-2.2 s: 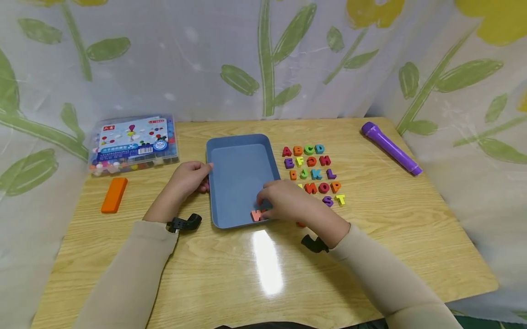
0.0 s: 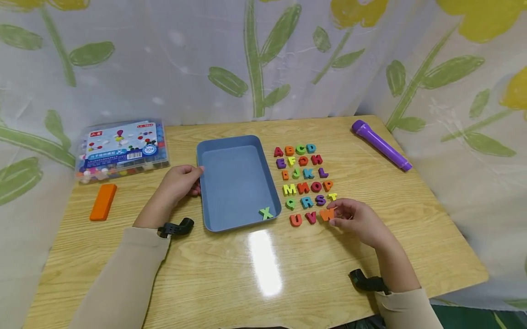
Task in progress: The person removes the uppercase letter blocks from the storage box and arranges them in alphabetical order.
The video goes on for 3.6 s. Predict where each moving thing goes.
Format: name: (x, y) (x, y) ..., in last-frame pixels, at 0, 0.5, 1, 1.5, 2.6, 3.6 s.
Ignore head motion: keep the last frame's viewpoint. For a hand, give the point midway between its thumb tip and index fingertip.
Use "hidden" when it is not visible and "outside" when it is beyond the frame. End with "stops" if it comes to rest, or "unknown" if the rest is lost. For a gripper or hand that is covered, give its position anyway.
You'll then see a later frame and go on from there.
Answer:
green letter X block: (266, 213) (266, 213) (266, 213) (266, 213) (263, 198) (343, 212)
right hand: (321, 214) (321, 217) (322, 209) (263, 206) (258, 201) (334, 212)

